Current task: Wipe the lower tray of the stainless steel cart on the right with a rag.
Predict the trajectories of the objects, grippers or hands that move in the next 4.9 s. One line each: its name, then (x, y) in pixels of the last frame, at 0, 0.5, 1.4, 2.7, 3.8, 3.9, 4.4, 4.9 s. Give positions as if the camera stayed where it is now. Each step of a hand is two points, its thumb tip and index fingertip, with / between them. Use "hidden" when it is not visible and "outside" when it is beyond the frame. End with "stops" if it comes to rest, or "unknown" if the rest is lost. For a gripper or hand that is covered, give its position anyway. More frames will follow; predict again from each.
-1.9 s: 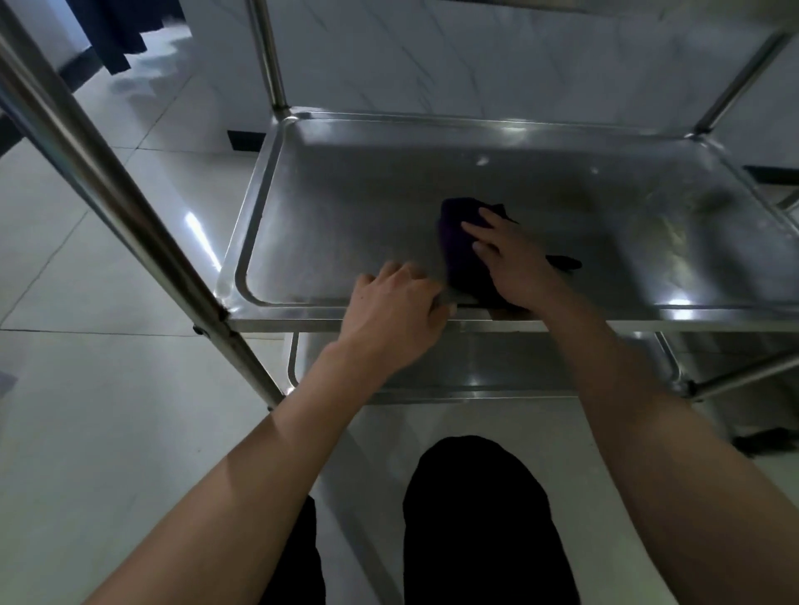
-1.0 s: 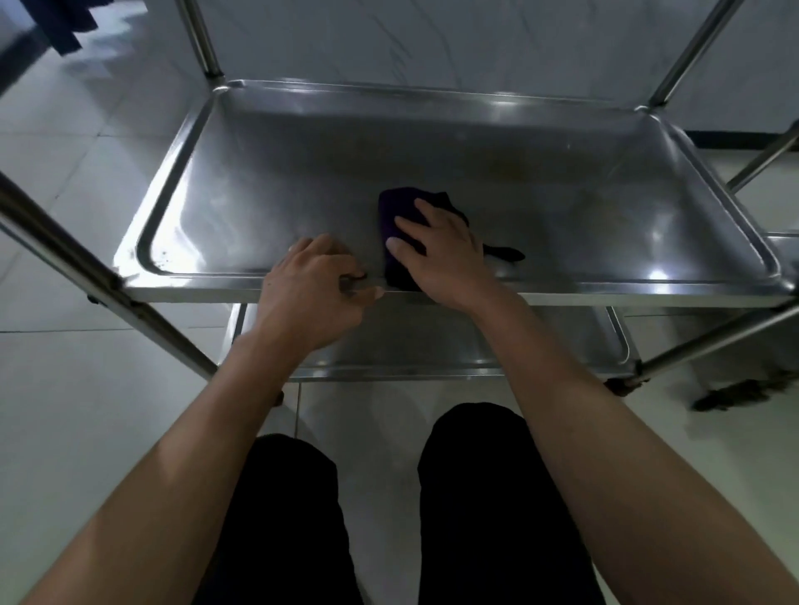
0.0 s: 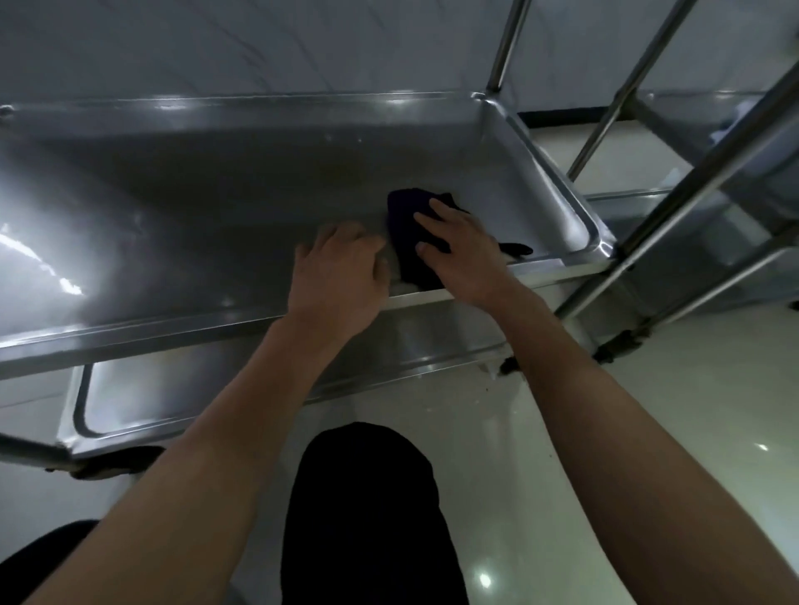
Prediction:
purple rag: (422, 234) (546, 216) (348, 214) (505, 200) (210, 199) (210, 200) (377, 185) (496, 182)
left hand: (377, 257)/(377, 249) (419, 259)/(413, 266) (263, 261)/(265, 267) (378, 245)/(373, 243) (223, 267)/(226, 254) (219, 267)/(224, 253) (314, 265)/(308, 237) (402, 250)/(393, 245)
right hand: (419, 243)/(417, 211) (542, 219)/(545, 196) (342, 212)/(327, 193) (505, 194)/(501, 177) (202, 202)/(187, 186) (206, 201)/(192, 184) (369, 181)/(364, 163) (488, 178)/(487, 162)

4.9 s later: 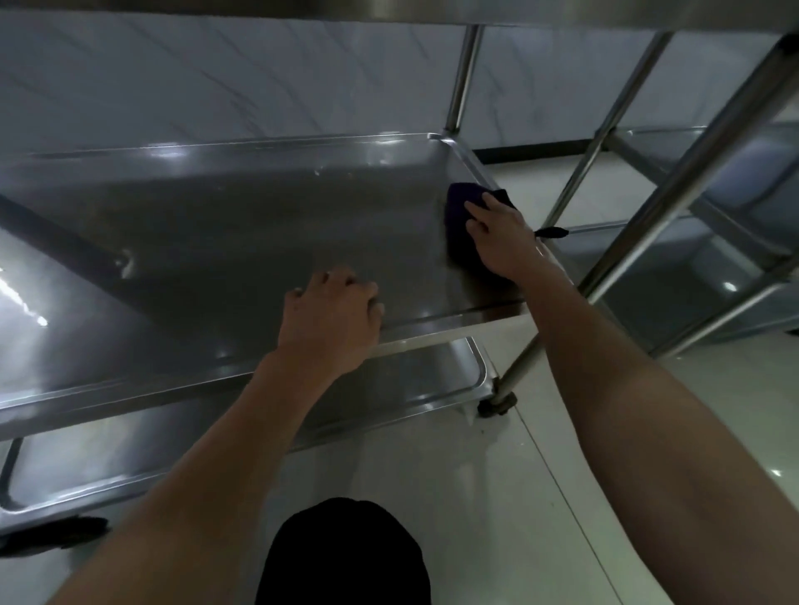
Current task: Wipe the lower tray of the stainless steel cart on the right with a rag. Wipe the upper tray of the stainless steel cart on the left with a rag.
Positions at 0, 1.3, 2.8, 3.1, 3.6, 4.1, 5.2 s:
purple rag: (478, 225) (374, 296) hidden hidden hidden hidden outside
left hand: (380, 301)/(372, 294) (313, 368)/(287, 318) unknown
right hand: (469, 221)/(468, 205) (343, 316)/(359, 277) unknown

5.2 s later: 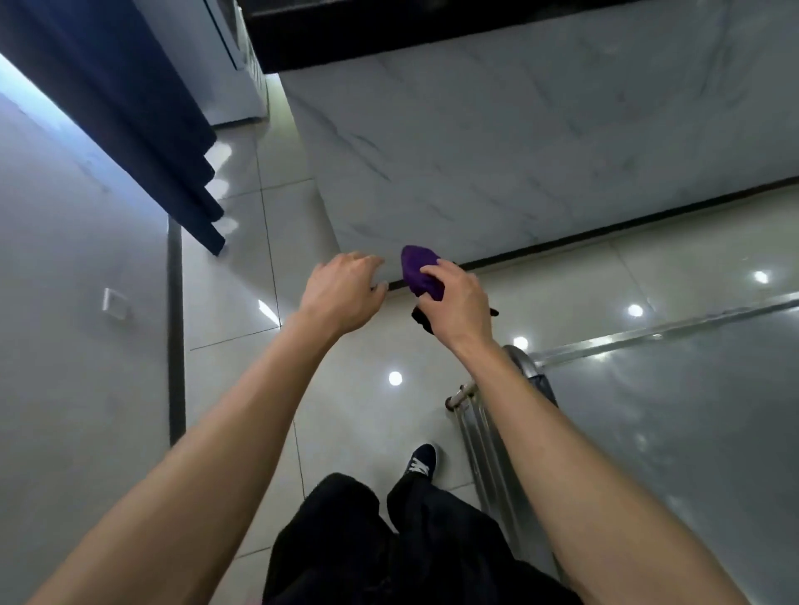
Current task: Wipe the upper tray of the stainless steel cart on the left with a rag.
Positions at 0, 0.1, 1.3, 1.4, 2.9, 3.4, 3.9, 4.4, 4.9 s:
purple rag: (424, 277) (430, 251) (660, 173) (676, 178) outside (751, 278) (710, 287) (699, 301) (709, 316)
three-tier stainless steel cart: (662, 486) (662, 486) (662, 486) (662, 486) (662, 486) (662, 486) (662, 486) (663, 438) (689, 447)
left hand: (381, 279)/(378, 257) (384, 249)/(381, 227) (616, 141)/(621, 137) (635, 147)/(642, 145) outside (798, 281)/(793, 302) (754, 282)/(752, 303) (754, 287)/(757, 306) (759, 299)/(767, 324)
right hand: (422, 296)/(424, 268) (427, 268)/(429, 242) (644, 183)/(662, 173) (659, 187)/(680, 178) outside (739, 258)/(751, 286) (697, 271)/(711, 299) (685, 286)/(707, 314) (697, 305)/(723, 333)

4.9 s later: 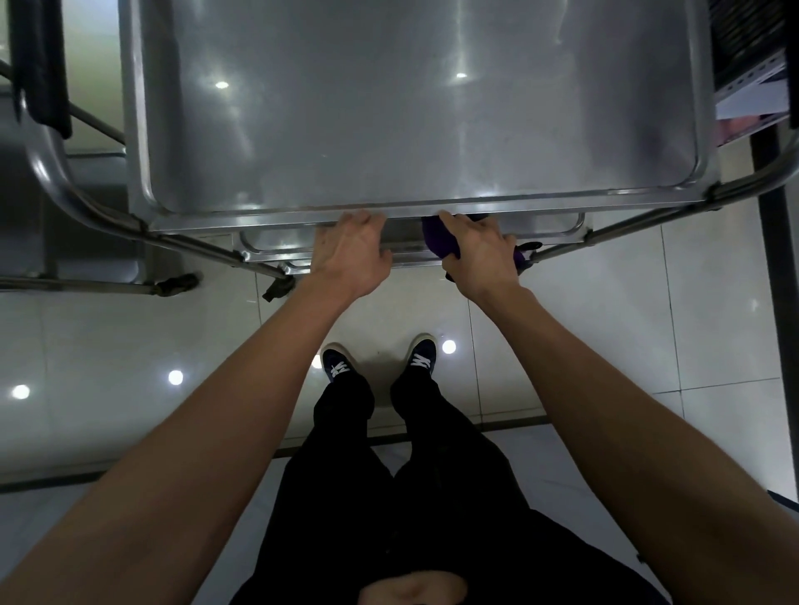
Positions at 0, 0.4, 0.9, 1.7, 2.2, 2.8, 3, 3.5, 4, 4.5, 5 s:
purple rag: (449, 241) (461, 205) (453, 212) (404, 175) (399, 177) (395, 182) (389, 181) (321, 181) (272, 181) (345, 179) (446, 179)
three-tier stainless steel cart: (415, 156) (429, 127) (436, 125) (419, 146) stops
left hand: (384, 248)/(378, 221) (396, 218)/(387, 186) (388, 224)/(382, 196) (358, 208)/(355, 191) (357, 193)/(356, 185) (354, 210)/(349, 194) (334, 211)/(327, 204) (285, 216)/(279, 213) (275, 228)/(276, 227) (324, 206)/(322, 204) (399, 193)/(395, 189)
right hand: (457, 257)/(446, 216) (467, 223)/(460, 180) (456, 234)/(448, 202) (405, 188)/(404, 165) (392, 177)/(392, 155) (397, 185)/(395, 163) (385, 188)/(385, 167) (317, 190)/(311, 169) (268, 192)/(257, 173) (344, 185)/(338, 166) (447, 184)/(447, 167)

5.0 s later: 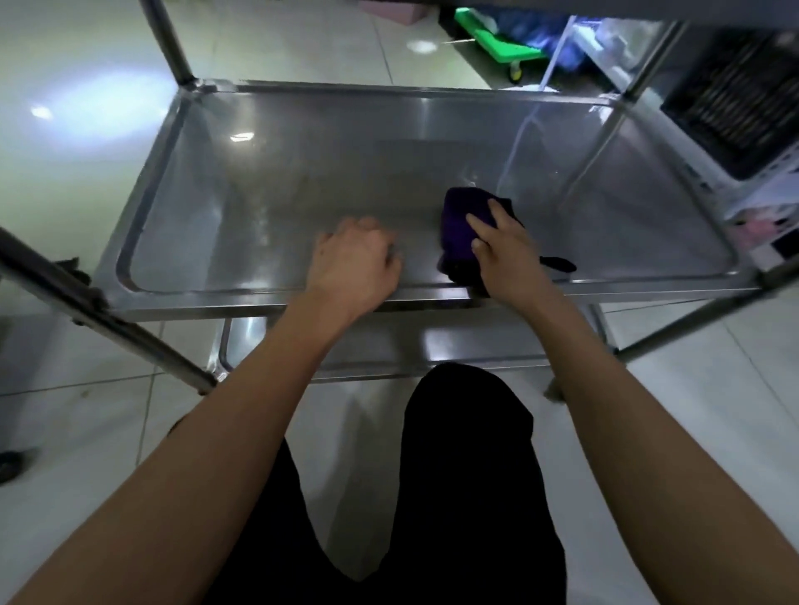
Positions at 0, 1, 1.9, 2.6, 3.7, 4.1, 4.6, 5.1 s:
purple rag: (474, 234) (352, 197) (210, 192) (480, 188) (261, 175) (167, 171) (179, 223) (282, 230)
left hand: (395, 249)/(385, 250) (230, 253)/(224, 246) (188, 257)/(191, 270) (396, 225)/(382, 225) (178, 252)/(177, 248) (212, 301)/(179, 264) (217, 304)/(125, 223) (268, 305)/(239, 216)
right hand: (479, 239)/(473, 216) (344, 199)/(338, 178) (203, 191)/(192, 173) (479, 187)/(474, 171) (248, 174)/(240, 156) (149, 173)/(139, 157) (180, 229)/(163, 210) (278, 236)/(270, 210)

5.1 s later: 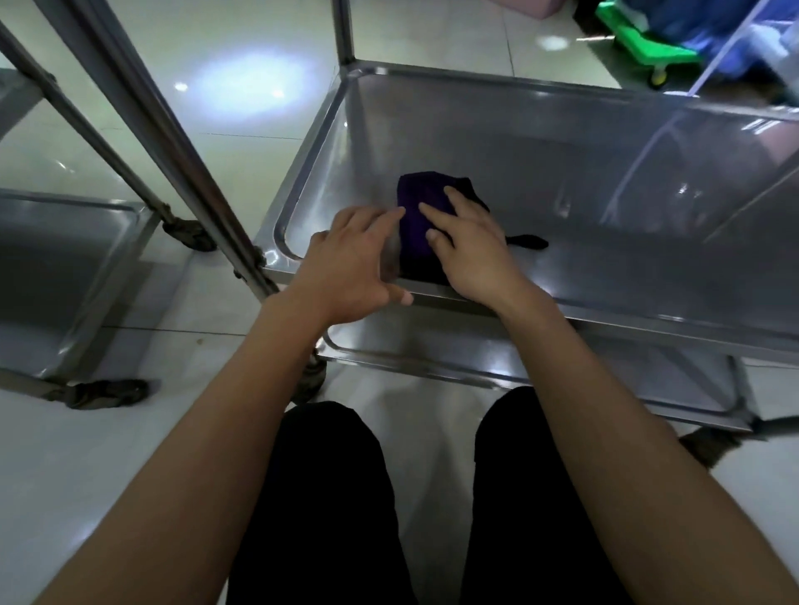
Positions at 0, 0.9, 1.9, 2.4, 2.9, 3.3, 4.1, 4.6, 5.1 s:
purple rag: (434, 222) (671, 264) outside outside (628, 210) (552, 207) outside outside (765, 207)
left hand: (412, 297)/(399, 203) (648, 323)/(647, 276) (765, 312)/(749, 310) (755, 304)/(755, 295) (562, 249)/(544, 241) (530, 253)/(522, 249) (788, 287)/(761, 274) (782, 284)/(755, 284) (715, 264)/(687, 247)
right hand: (431, 228)/(424, 200) (690, 278)/(675, 250) outside outside (630, 217)/(612, 190) (565, 211)/(543, 186) outside outside (771, 208)/(753, 184)

